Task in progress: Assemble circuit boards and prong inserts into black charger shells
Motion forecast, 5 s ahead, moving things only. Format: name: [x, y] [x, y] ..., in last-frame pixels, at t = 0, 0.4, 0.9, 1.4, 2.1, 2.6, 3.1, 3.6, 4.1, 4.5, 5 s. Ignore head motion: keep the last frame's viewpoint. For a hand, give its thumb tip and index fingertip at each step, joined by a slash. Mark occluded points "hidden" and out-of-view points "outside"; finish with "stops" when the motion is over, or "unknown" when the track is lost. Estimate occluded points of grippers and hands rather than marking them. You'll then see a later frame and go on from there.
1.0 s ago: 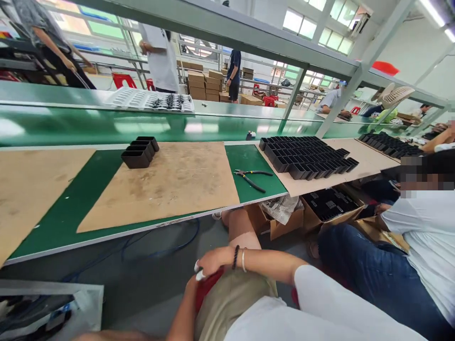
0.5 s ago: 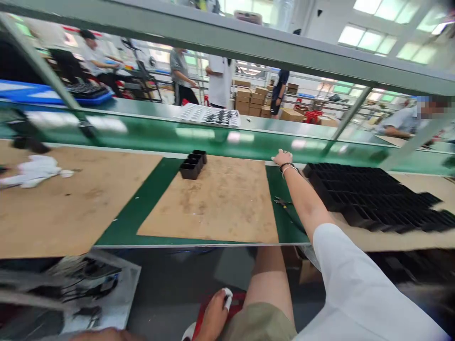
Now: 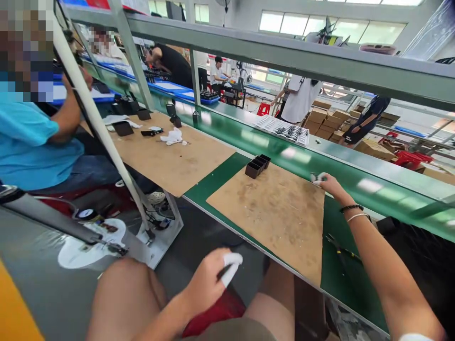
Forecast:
black charger shell: [252, 170] [252, 170] [252, 175] [264, 222] [267, 223] [274, 222] [274, 222] [277, 225] [277, 219] stops
circuit board with wired prong insert: [316, 181] [295, 207] [293, 208] [298, 201] [302, 199] [297, 203] [296, 203] [297, 201] [287, 212] [284, 215] [282, 215]
left hand: [231, 268]/[241, 264] [255, 186]/[246, 169] [258, 182]/[251, 173] [270, 233]/[263, 209] [271, 235]/[269, 212] [277, 233]/[276, 211] [280, 234]/[272, 207] [282, 243]/[269, 206] [292, 234]/[283, 212] [284, 229]/[279, 204] [283, 229]/[280, 203]
right hand: [307, 181]/[307, 179] [310, 204]/[306, 203] [291, 216]/[289, 207] [301, 206]/[298, 199] [302, 204]/[302, 193] [298, 212]/[301, 197] [300, 208]/[299, 199] [298, 205]/[299, 199] [288, 222]/[291, 205] [285, 225]/[288, 206] [284, 226]/[287, 207]

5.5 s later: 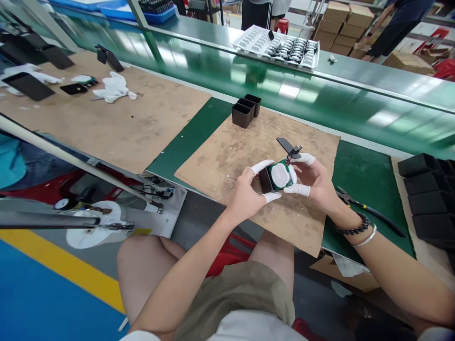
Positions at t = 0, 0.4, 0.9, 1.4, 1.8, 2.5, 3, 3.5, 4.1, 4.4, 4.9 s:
black charger shell: [266, 180] [268, 178] [266, 179] [266, 180] [265, 181] [266, 181] [265, 181] [272, 186] [274, 197] [267, 189] [267, 185]
circuit board with wired prong insert: [280, 175] [305, 156] [280, 175] [278, 178] [276, 179] [275, 180] [275, 179] [280, 179] [283, 185] [278, 179] [277, 178]
left hand: [280, 193]/[271, 161] [283, 194]/[273, 160] [284, 194]/[272, 162] [281, 195]/[274, 162] [281, 195]/[273, 163] [280, 195]/[271, 163] [283, 194]/[272, 163] [284, 206]/[278, 172] [284, 214]/[283, 182] [279, 192]/[270, 167] [269, 190]/[263, 166]
right hand: [281, 192]/[287, 162] [308, 164]/[301, 149] [279, 192]/[290, 160] [279, 197]/[286, 164] [276, 197]/[284, 166] [275, 194]/[281, 170] [275, 190]/[279, 169] [289, 194]/[291, 144] [294, 170]/[297, 162] [286, 175]/[289, 172] [264, 192]/[271, 180]

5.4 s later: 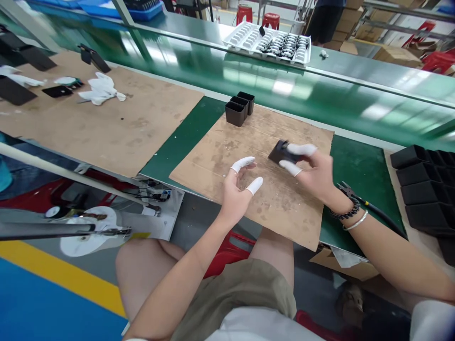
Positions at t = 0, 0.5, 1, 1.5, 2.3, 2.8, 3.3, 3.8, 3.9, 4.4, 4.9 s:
black charger shell: [279, 153] [276, 156] [274, 169] [267, 168] [270, 181] [275, 173] [341, 85] [328, 68] stops
circuit board with wired prong insert: [285, 149] [283, 151] hidden hidden [285, 166] [293, 149] [347, 72] [338, 42] stops
black charger shell: [235, 114] [235, 114] [235, 114] [235, 114] [235, 114] [235, 114] [235, 114] [232, 108] [236, 110] [263, 175] [264, 175]
left hand: [261, 177]/[252, 158] [259, 177]/[256, 162] [275, 184]/[265, 153] [274, 183]/[262, 155] [275, 199]/[269, 165] [269, 185]/[257, 160] [267, 183]/[270, 170] [267, 182]/[270, 176] [265, 181]/[266, 168] [260, 187]/[263, 157] [259, 191]/[260, 161]
right hand: [279, 160]/[285, 149] [275, 167]/[277, 155] [276, 161]/[272, 161] [272, 165]/[277, 164] [298, 145]/[299, 164] [263, 183]/[275, 142] [325, 88]/[334, 82] [235, 118]/[236, 112] [243, 119]/[242, 118] [260, 190]/[265, 188] [262, 189]/[265, 190]

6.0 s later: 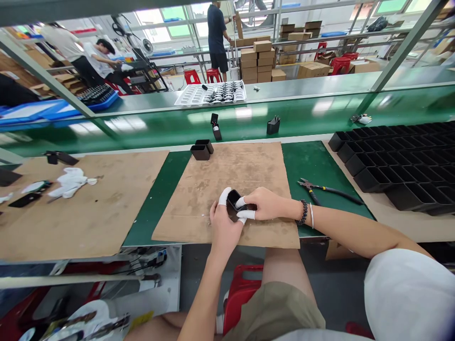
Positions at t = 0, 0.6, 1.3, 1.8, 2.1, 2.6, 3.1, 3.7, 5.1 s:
circuit board with wired prong insert: [363, 119] [363, 119] [363, 119] [309, 149] [291, 159] [271, 170] [259, 202] [256, 201] [235, 175]
right hand: [240, 214]/[244, 215] [238, 214]/[245, 215] [235, 197]/[237, 197] unknown

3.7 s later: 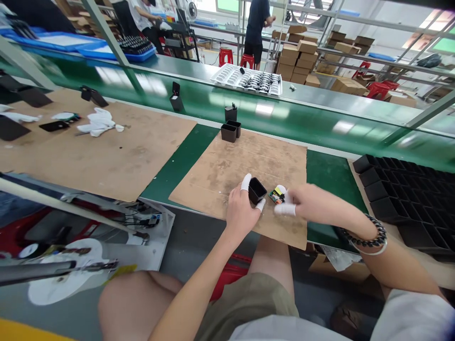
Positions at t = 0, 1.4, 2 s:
black charger shell: [256, 191] [251, 190] [257, 200]
circuit board with wired prong insert: [279, 195] [271, 164] [279, 192]
left hand: [258, 199]/[249, 176] [258, 202]/[246, 177] [274, 210]/[261, 178]
right hand: [280, 206]/[291, 207] [271, 164]/[268, 161] [287, 221]/[290, 182]

